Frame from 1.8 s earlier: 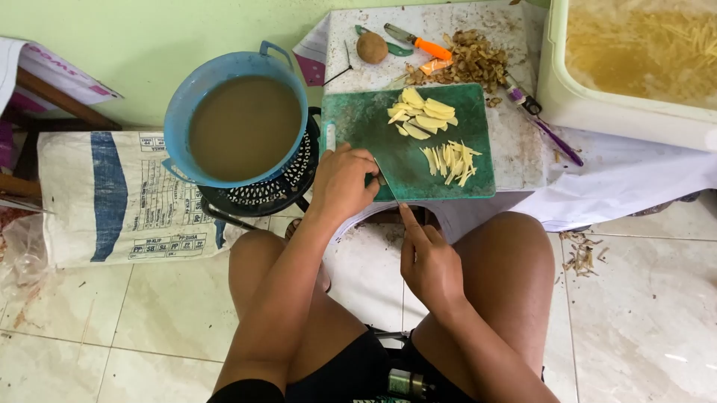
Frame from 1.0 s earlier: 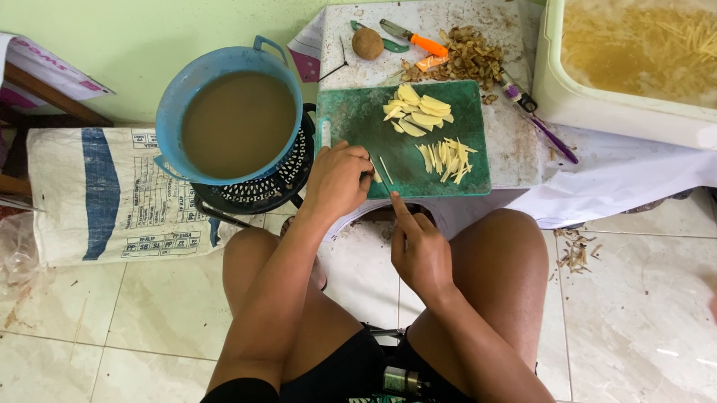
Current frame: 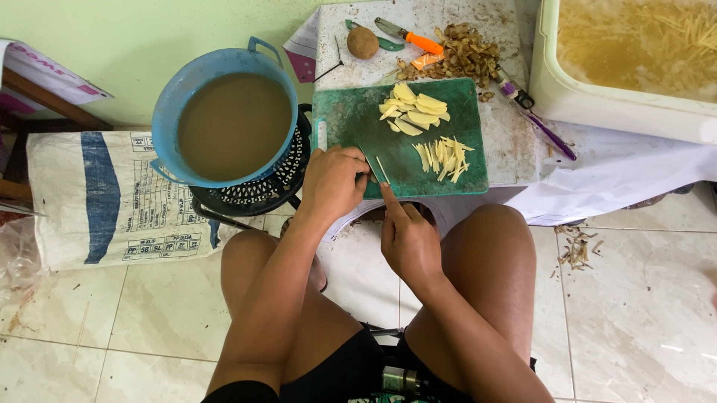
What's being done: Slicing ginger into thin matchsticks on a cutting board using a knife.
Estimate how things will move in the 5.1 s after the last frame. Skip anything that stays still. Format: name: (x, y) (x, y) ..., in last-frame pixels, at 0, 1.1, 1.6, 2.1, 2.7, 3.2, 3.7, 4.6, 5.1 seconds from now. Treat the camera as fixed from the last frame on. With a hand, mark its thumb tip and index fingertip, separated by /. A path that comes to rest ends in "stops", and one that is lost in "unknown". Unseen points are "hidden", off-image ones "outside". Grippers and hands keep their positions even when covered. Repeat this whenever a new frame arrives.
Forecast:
black-handled kitchen knife: (381, 185) (399, 190) (384, 196) (381, 190) (382, 197) (385, 188) (381, 194) (377, 189) (390, 194)
right hand: (393, 215)/(385, 183) (410, 221)/(402, 188) (398, 224)/(386, 191) (393, 219)/(383, 188) (396, 229)/(385, 197) (396, 220)/(387, 188) (393, 224)/(383, 191) (389, 219)/(380, 187) (403, 226)/(393, 191)

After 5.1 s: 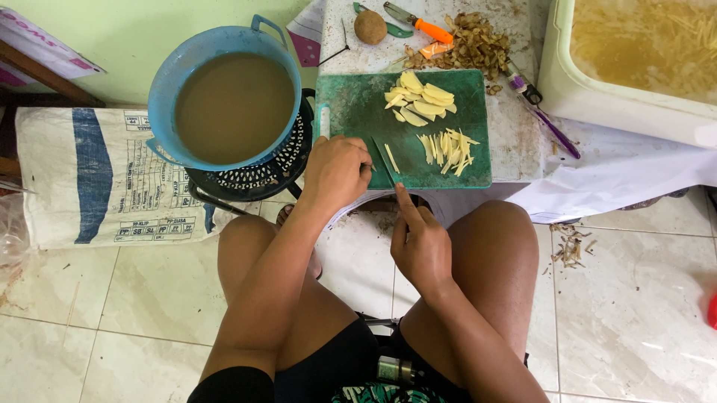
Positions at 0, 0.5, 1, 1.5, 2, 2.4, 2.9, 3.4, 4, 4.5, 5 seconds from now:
black-handled kitchen knife: (395, 185) (389, 187) (386, 187) (382, 183) (389, 191) (390, 184) (386, 186) (385, 187) (386, 188) (394, 196) (415, 210)
right hand: (407, 218)/(399, 182) (402, 220)/(392, 186) (400, 220)/(389, 186) (395, 212)/(386, 180) (404, 224)/(393, 189) (403, 214)/(393, 181) (400, 216)/(389, 183) (399, 218)/(388, 185) (398, 217)/(389, 185) (406, 226)/(397, 194) (437, 241)/(423, 211)

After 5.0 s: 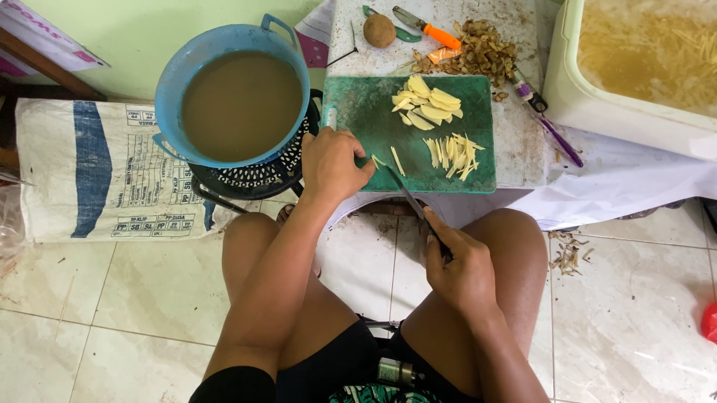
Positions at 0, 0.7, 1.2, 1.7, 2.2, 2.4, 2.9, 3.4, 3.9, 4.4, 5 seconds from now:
black-handled kitchen knife: (417, 208) (432, 190) (444, 186) (447, 190) (460, 185) (472, 187) (462, 191) (412, 196) (402, 197) (403, 192) (394, 193)
small ginger slice: hidden hidden hidden hidden hidden hidden (396, 112) (364, 148) (379, 163) (378, 167) (377, 169)
left hand: (369, 163)/(361, 161) (365, 147)/(367, 144) (424, 179)/(430, 168) (434, 196)/(448, 163) (405, 139)/(413, 115) (401, 115)/(392, 101) (399, 106)/(393, 106) (370, 152)/(372, 151) (373, 162)/(375, 160) (373, 166)/(374, 165) (373, 173)/(373, 170)
right hand: (437, 240)/(424, 210) (438, 219)/(435, 190) (447, 219)/(442, 189) (444, 222)/(442, 192) (452, 218)/(465, 182) (464, 221)/(486, 184) (454, 228)/(470, 192) (418, 227)/(422, 192) (413, 230)/(411, 196) (412, 224)/(408, 190) (407, 226)/(396, 194)

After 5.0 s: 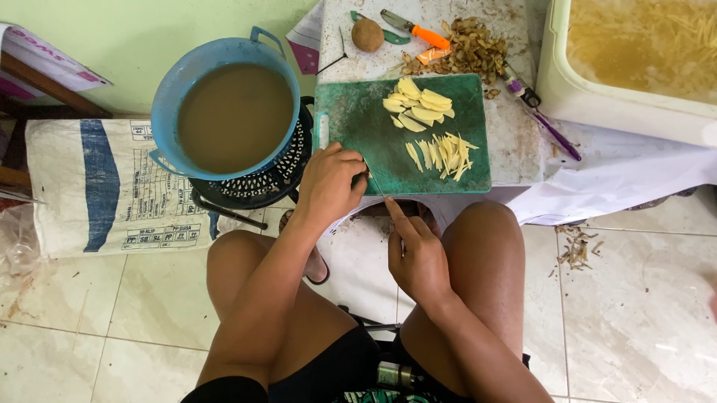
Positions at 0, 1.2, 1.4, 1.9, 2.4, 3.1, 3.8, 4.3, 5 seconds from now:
right hand: (399, 231)/(386, 199) (393, 228)/(381, 195) (389, 221)/(378, 190) (403, 230)/(392, 195) (394, 229)/(383, 196) (389, 223)/(378, 192) (392, 229)/(382, 194) (390, 227)/(380, 193) (388, 219)/(380, 189)

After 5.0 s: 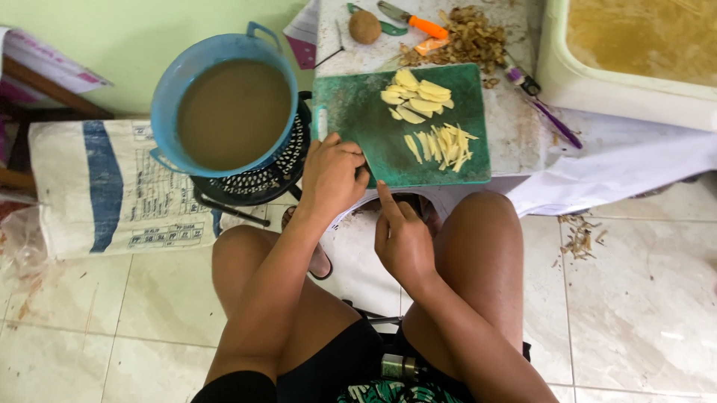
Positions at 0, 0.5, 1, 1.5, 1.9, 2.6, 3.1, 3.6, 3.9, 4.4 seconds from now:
black-handled kitchen knife: (378, 182) (382, 186) (376, 188) (373, 186) (378, 190) (386, 191) (426, 182) (429, 182) stops
small ginger slice: hidden (363, 163) (363, 163) (357, 163) (358, 161) (383, 174) (419, 158) hidden hidden hidden
left hand: (366, 169)/(365, 169) (353, 169)/(353, 169) (343, 165)/(345, 166) (351, 159)/(349, 158) (351, 159)/(349, 159) (340, 152)/(344, 148) (399, 158)/(401, 149) (436, 180)/(421, 158) (444, 182)/(428, 153) (413, 128)/(413, 126)
right hand: (388, 214)/(379, 183) (393, 218)/(384, 185) (389, 221)/(378, 188) (386, 217)/(374, 185) (392, 223)/(381, 191) (401, 223)/(389, 191) (433, 219)/(426, 188) (434, 214)/(429, 188) (432, 215)/(429, 192) (432, 215)/(435, 182)

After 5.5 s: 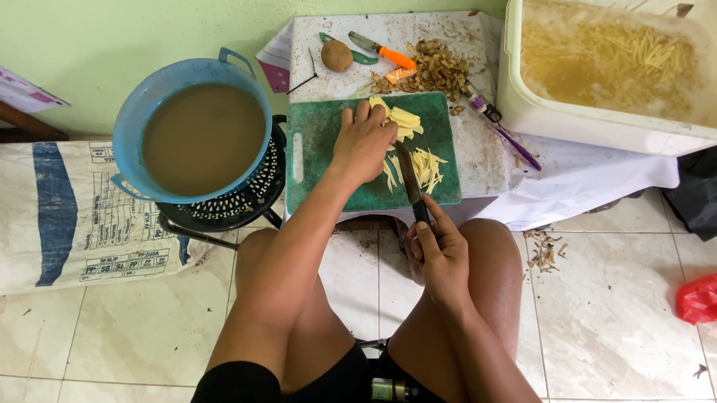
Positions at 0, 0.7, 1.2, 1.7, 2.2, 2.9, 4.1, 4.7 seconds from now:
black-handled kitchen knife: (414, 196) (392, 208) (399, 203) (372, 212) (367, 208) (362, 208) (359, 199) (352, 190)
wide pale ginger slice: hidden (347, 140) (330, 182) (344, 177) stops
left hand: (375, 146)/(384, 143) (347, 141)/(359, 139) (329, 191)/(330, 185) (336, 178)/(337, 174) (338, 182)/(341, 179) stops
right hand: (423, 226)/(426, 197) (405, 236)/(400, 208) (405, 232)/(401, 202) (384, 238)/(378, 207) (380, 236)/(371, 205) (376, 239)/(365, 209) (368, 228)/(361, 198) (363, 219)/(356, 188)

